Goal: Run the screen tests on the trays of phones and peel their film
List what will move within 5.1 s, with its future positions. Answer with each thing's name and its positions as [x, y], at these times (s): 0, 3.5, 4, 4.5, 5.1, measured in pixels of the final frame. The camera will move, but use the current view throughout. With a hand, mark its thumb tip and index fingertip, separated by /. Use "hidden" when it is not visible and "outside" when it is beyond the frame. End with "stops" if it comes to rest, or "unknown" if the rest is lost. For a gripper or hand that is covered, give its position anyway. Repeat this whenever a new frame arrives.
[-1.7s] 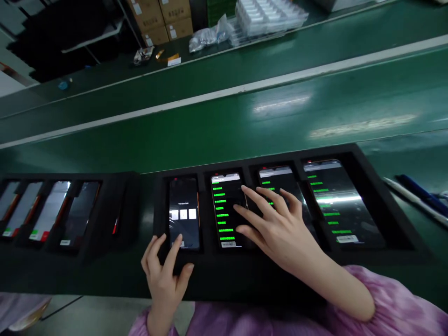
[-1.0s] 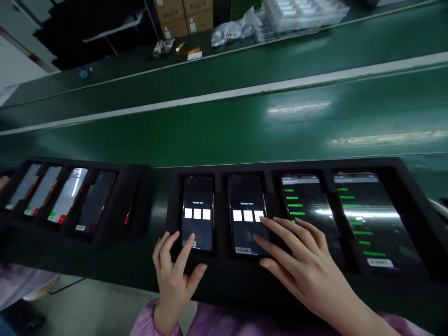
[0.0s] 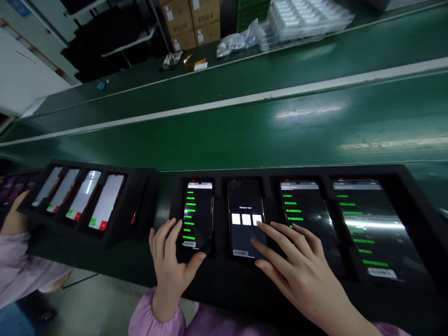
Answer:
left hand: [200, 248]/[180, 223] [194, 256]/[171, 228] [194, 190]/[188, 178] [195, 190]/[190, 176] [239, 233]/[242, 218]

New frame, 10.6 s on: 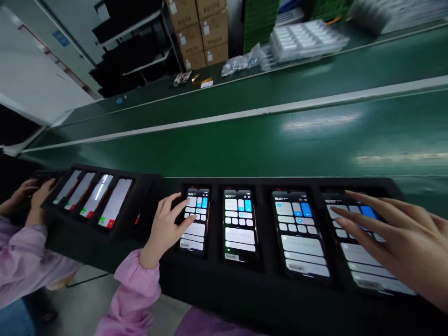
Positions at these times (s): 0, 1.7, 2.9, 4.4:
black foam tray of four phones: [273, 229] [273, 229] [276, 155] [331, 136]
left hand: [191, 214]/[189, 200] [229, 215]/[231, 202] [204, 180]/[192, 160] [304, 251]/[330, 259]

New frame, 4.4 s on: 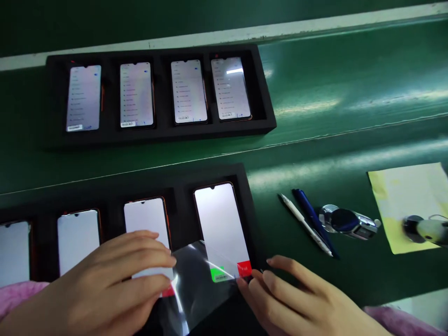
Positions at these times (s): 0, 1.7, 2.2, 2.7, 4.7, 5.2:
clear plastic sheet: [196, 285] outside [101, 274] [87, 235] hidden hidden
clear screen film with label: [222, 231] [196, 237] stops
clear screen film with label: [148, 229] [148, 229] [148, 252] [152, 201] hidden hidden
left hand: [147, 277]/[169, 280] outside [28, 271]/[54, 261] [49, 224]/[59, 220] unknown
right hand: [263, 307]/[240, 292] outside [144, 320]/[148, 323] [115, 201]/[137, 197] unknown

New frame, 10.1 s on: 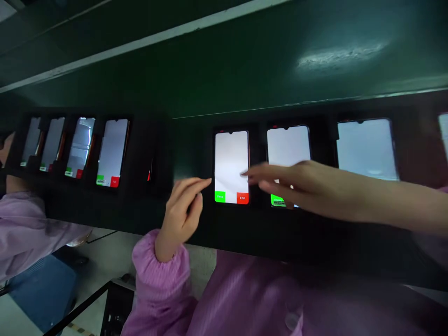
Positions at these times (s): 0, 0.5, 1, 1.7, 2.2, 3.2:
left hand: [197, 197]/[211, 183] [217, 216]/[225, 198] [326, 224]/[340, 209] [255, 188]/[242, 169] [260, 181]/[253, 161] [226, 159]/[218, 145]
right hand: [261, 180]/[245, 173] [398, 227]/[369, 208] outside outside outside [413, 136]/[380, 125]

